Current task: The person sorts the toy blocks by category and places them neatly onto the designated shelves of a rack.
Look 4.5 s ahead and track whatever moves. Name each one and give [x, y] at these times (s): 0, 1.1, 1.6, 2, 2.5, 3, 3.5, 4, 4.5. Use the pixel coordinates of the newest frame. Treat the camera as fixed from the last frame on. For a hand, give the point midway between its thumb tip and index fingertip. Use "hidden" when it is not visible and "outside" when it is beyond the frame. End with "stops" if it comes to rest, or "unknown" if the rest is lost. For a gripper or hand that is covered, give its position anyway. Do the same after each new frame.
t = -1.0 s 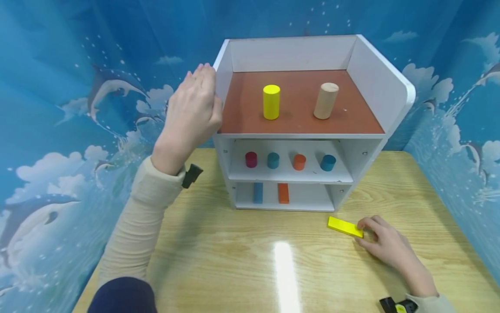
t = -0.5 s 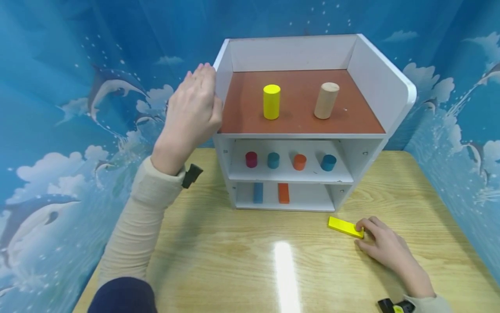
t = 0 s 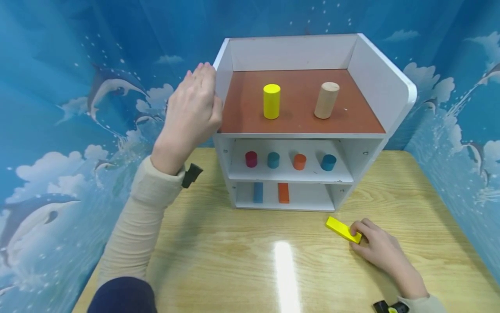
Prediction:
yellow rectangular block: [344, 230] [339, 232] [327, 209] [317, 199] [312, 193] [310, 194] [310, 194] [310, 194] hidden
right hand: [352, 241] [340, 237] [330, 216] [317, 202] [312, 195] stops

